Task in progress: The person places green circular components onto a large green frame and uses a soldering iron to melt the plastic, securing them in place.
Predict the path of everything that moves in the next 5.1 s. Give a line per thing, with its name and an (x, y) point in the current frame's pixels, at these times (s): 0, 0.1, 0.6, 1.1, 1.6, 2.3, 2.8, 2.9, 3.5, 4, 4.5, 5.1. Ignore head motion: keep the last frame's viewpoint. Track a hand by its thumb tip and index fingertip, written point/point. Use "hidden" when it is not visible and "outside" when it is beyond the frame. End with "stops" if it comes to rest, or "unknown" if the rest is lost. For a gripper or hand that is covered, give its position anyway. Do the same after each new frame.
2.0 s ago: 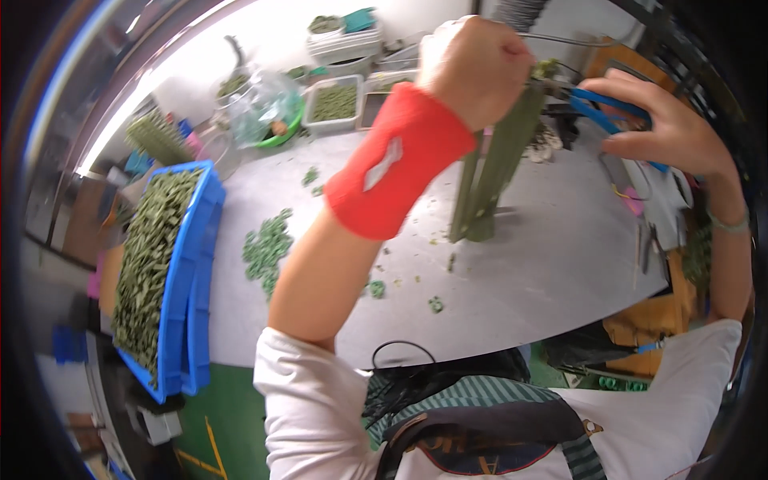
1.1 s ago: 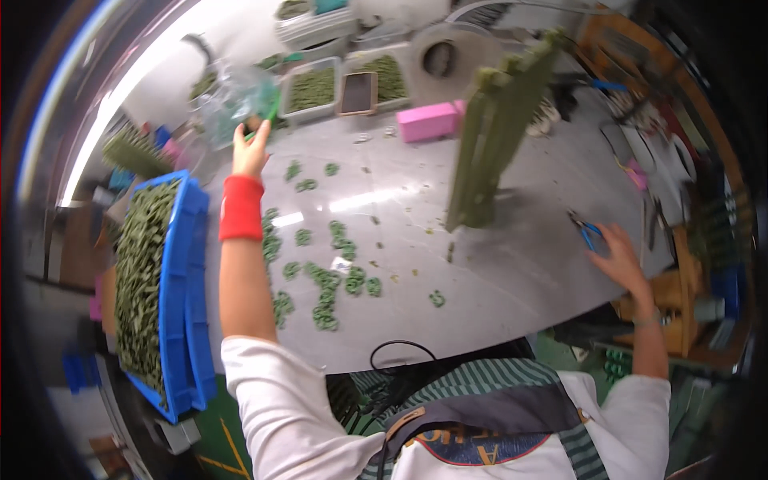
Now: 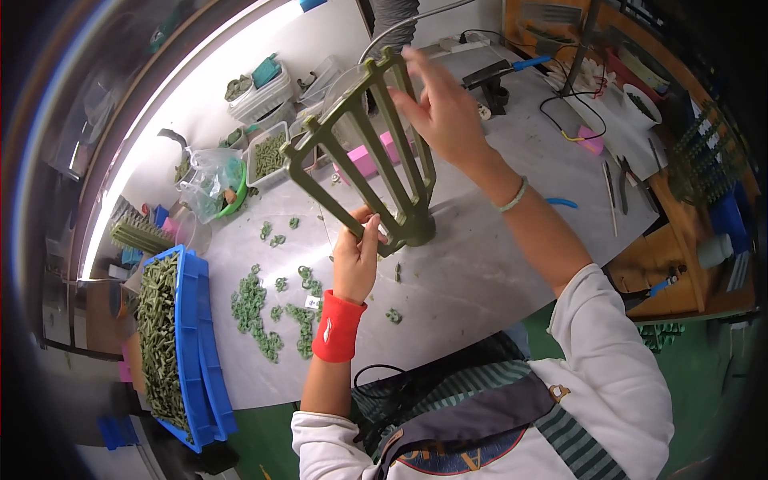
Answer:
large green slatted plastic frame: (374, 156) (376, 156) (376, 158) (374, 156) (374, 154) (377, 154) (374, 148) (366, 152) (370, 153) (369, 155) (353, 161) (367, 238)
left hand: (376, 222)/(375, 211) (376, 223)/(375, 211) (375, 221)/(378, 211) (376, 220)/(375, 209) (374, 220)/(375, 209) (378, 217)/(377, 210) (364, 219)/(369, 209) (364, 225)/(366, 211) (373, 227)/(368, 208) (357, 229)/(358, 217) (349, 228)/(366, 230) (315, 266)/(335, 277)
right hand: (394, 89)/(401, 78) (389, 76)/(387, 54) (376, 72)/(370, 62) (397, 76)/(394, 61) (371, 64)/(369, 50) (377, 68)/(377, 60) (395, 191)/(395, 175) (383, 221)/(379, 202) (408, 234)/(403, 218) (379, 258)/(389, 242) (421, 254)/(419, 241) (419, 226)/(406, 225)

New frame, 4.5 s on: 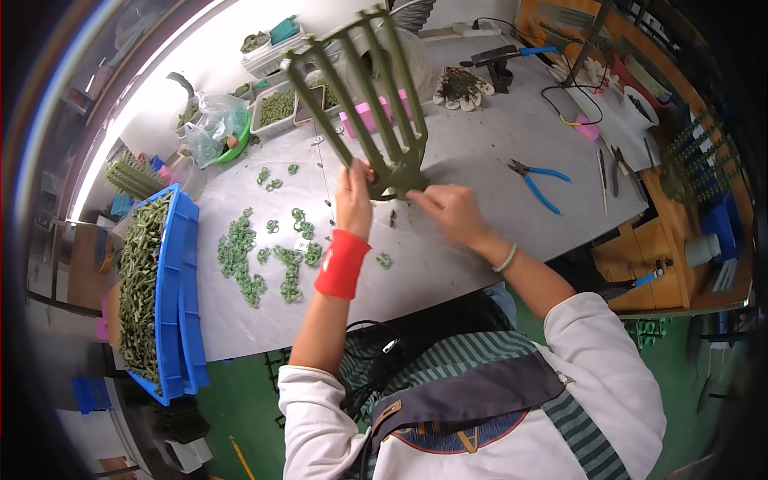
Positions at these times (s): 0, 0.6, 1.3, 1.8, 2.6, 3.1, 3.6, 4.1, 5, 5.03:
large green slatted plastic frame: (366, 108) (371, 176) (433, 198) stops
blue-handled soldering iron: (522, 52) (522, 52) (522, 52) (527, 57) (509, 55) (521, 129) (444, 212) (422, 225) (480, 171) (480, 170)
small green plastic peg: hidden hidden hidden hidden hidden (381, 238) (397, 240) (407, 237) stops
left hand: (355, 164)/(370, 171) (316, 199)/(335, 209) (371, 221)/(378, 211) (357, 226)/(362, 212) (323, 172)/(325, 167) (373, 243)/(373, 236) (389, 244)/(388, 236) (399, 240)/(398, 235) (337, 216)/(333, 208) (340, 220)/(335, 212)
right hand: (420, 199)/(420, 188) (427, 157)/(412, 162) (494, 197)/(491, 187) (545, 44)/(548, 57) (541, 53)/(533, 51) (577, 125)/(563, 121) (529, 203)/(515, 198) (512, 224)/(496, 218) (551, 167)/(539, 164) (551, 165)/(539, 162)

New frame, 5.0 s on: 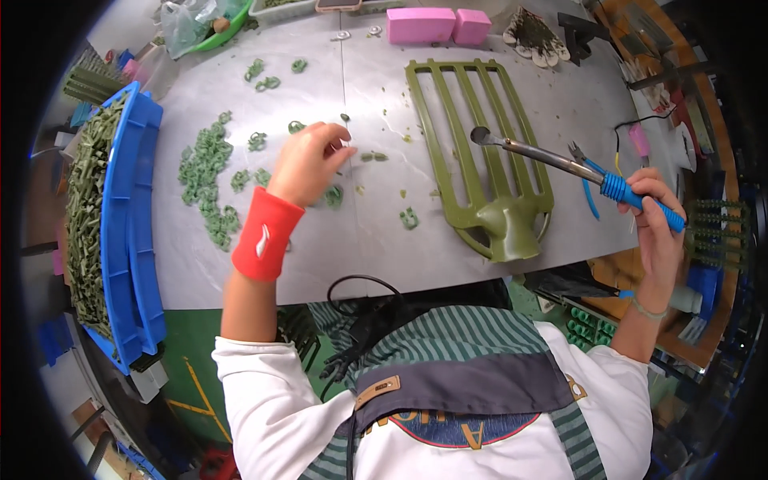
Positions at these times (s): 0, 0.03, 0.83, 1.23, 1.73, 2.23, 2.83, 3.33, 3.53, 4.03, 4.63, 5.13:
blue-handled soldering iron: (594, 178) (595, 176) (638, 110) (612, 111) (627, 127) (661, 209) (695, 191) (683, 207) (687, 206) (590, 123) (516, 131) (564, 136)
small green plastic peg: hidden hidden hidden hidden hidden (336, 61) hidden hidden hidden (374, 138) (416, 136) (420, 135)
small green plastic peg: (344, 116) (344, 116) (344, 116) (344, 116) (344, 116) (344, 116) (344, 116) (344, 116) (344, 116) (344, 116) (344, 116) (345, 93)
left hand: (343, 141)/(340, 130) (347, 148)/(342, 135) outside outside (337, 69)/(344, 51) (327, 77)/(330, 72) (344, 114)/(341, 113) (319, 132)/(321, 126) (325, 133)/(325, 127) (364, 143)/(366, 135) (409, 141)/(410, 133) (373, 121)/(379, 108)
right hand: (647, 203)/(634, 189) (647, 201)/(634, 186) (633, 190)/(624, 180) (630, 182)/(618, 173) (631, 176)/(617, 167) (617, 184)/(606, 169) (614, 177)/(603, 171) (608, 177)/(597, 164) (613, 174)/(601, 161) (608, 160)/(594, 153) (586, 167)/(574, 156) (629, 174)/(616, 163)

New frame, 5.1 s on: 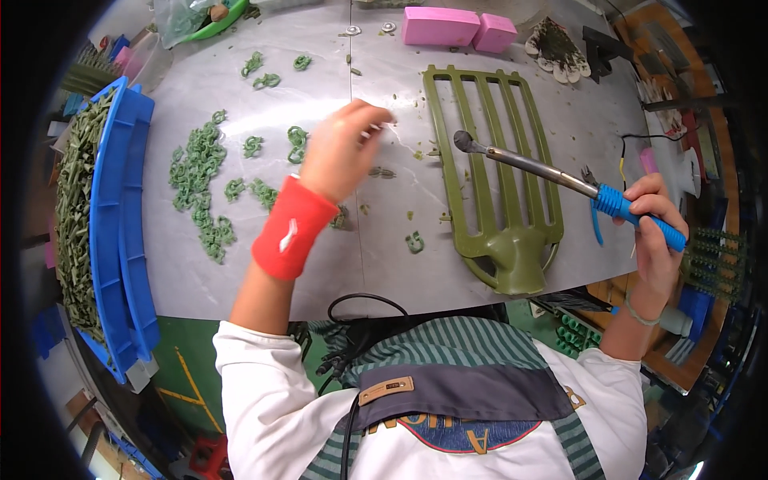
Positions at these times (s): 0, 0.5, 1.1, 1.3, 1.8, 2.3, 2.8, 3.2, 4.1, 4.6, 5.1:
blue-handled soldering iron: (590, 192) (585, 169) (567, 134) (560, 123) (523, 99) (561, 121) (564, 126) (555, 122) (567, 133) (577, 143) (579, 145)
small green plastic peg: (349, 100) (352, 75) (371, 96) (376, 93) (415, 83) stops
small green plastic peg: (349, 59) (349, 59) (349, 59) (349, 59) (349, 59) (360, 68) (372, 78) (378, 81) (422, 86) stops
left hand: (380, 134)/(388, 121) (347, 95)/(350, 86) (363, 96)/(365, 89) (369, 96)/(371, 91) (409, 85)/(411, 79) (343, 55)/(339, 51) (367, 82)/(375, 77) (372, 86)/(374, 80) (378, 25)/(382, 18) outside outside
right hand: (643, 225)/(631, 210) (639, 198)/(625, 187) (625, 156)/(610, 147) (617, 144)/(602, 135) (575, 119)/(561, 112) (616, 142)/(602, 133) (620, 150)/(604, 140) (609, 143)/(597, 133) (617, 161)/(608, 150) (623, 173)/(614, 163) (624, 175)/(615, 164)

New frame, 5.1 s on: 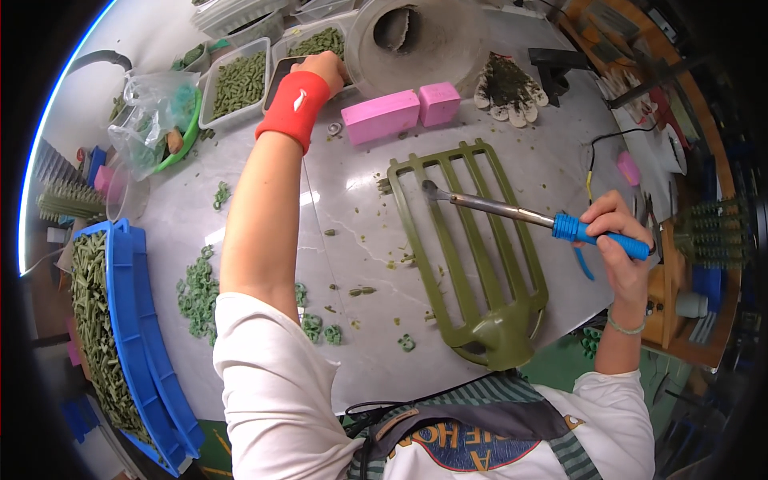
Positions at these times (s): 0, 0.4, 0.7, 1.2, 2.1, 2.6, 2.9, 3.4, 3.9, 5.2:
large green slatted plastic frame: (470, 250) (470, 250) (470, 250) (470, 250) (470, 250) (470, 250) (470, 250) (474, 251) (440, 271) (440, 271)
blue-handled soldering iron: (548, 222) (552, 223) (554, 224) (542, 227) (528, 226) (496, 220) (536, 213) (571, 219) (574, 227) (503, 197)
left hand: (335, 81)/(343, 80) (329, 61)/(342, 55) (300, 53)/(310, 45) (309, 167)/(316, 157) (342, 221)/(341, 214) (386, 196)/(385, 188) (386, 195)/(385, 185) (461, 347)/(479, 336) (394, 356)/(395, 347) (336, 232)/(334, 220)
right hand: (599, 242)/(589, 231) (602, 244)/(591, 233) (607, 246)/(595, 237) (597, 241)/(585, 235) (588, 239)/(574, 231) (548, 234)/(538, 225) (592, 228)/(579, 220) (623, 237)/(608, 226) (623, 243)/(610, 232) (568, 187)/(548, 187)

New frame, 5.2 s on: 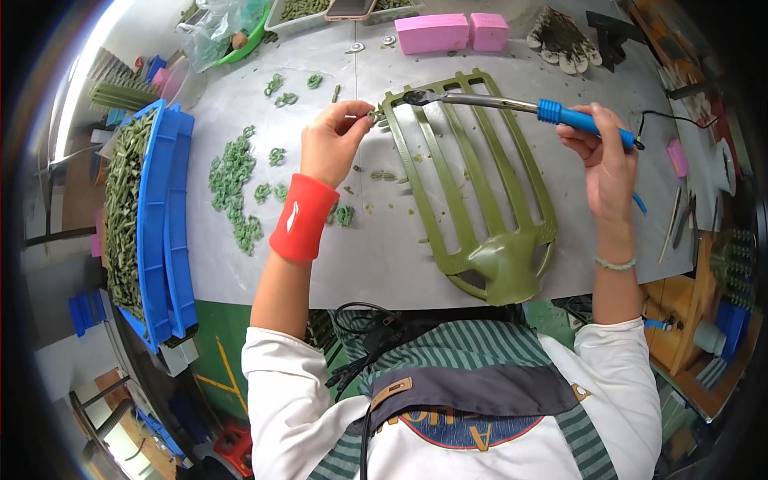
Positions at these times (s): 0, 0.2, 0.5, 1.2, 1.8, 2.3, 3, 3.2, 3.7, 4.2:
blue-handled soldering iron: (533, 108) (515, 106) (498, 109) (552, 128) (564, 129) (559, 126) (512, 107) (510, 106) (540, 132) (541, 128)
small green ring component: hidden hidden hidden hidden hidden (244, 122) (410, 95) (406, 95) (396, 92) (396, 92)
left hand: (369, 120)/(370, 110) (372, 107)/(373, 96) (377, 104)/(380, 93) (389, 172)/(407, 154) (314, 147)/(318, 139) (254, 128)/(251, 118) (402, 93)/(404, 84) (395, 96)/(397, 85) (240, 145)/(224, 147) (255, 148)/(247, 150)
right hand: (599, 110)/(579, 109) (579, 103)/(559, 104) (561, 101)/(540, 104) (618, 127)/(598, 124) (629, 128)/(609, 127) (626, 128)/(606, 124) (575, 104)/(555, 105) (573, 101)/(554, 103) (605, 121)/(587, 124) (608, 118)/(589, 122)

